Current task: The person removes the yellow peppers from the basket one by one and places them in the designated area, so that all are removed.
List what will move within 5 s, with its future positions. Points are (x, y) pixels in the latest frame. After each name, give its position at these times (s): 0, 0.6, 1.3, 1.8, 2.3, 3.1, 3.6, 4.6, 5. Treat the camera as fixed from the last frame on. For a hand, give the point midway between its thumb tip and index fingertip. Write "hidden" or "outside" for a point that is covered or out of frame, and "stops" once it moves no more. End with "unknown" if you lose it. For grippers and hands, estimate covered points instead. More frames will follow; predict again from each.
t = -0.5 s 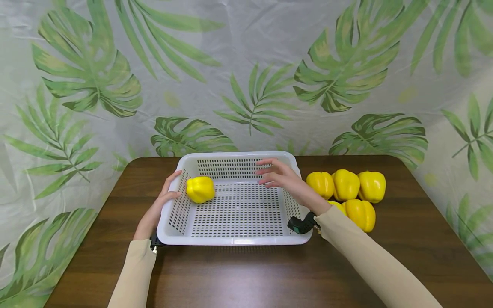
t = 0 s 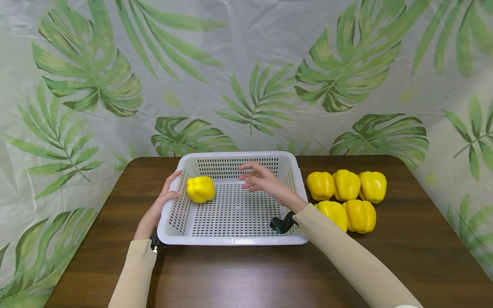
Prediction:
yellow bell pepper: (201, 190) (201, 190) (201, 190) (201, 190) (200, 194) (202, 198) (206, 194) (228, 187) (241, 183)
right hand: (246, 174) (229, 177) (215, 180) (210, 181) (207, 185) (207, 190) (210, 185) (235, 180) (249, 177)

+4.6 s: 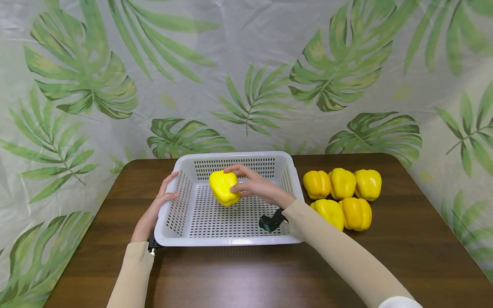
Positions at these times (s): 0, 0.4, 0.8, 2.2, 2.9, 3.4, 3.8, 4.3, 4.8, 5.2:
yellow bell pepper: (224, 187) (238, 183) (248, 182) (300, 181) (329, 186) (348, 191) (361, 195) (379, 198) (390, 206) (388, 213)
right hand: (232, 180) (245, 177) (256, 175) (311, 173) (339, 177) (358, 183) (371, 185) (390, 188) (401, 197) (399, 203)

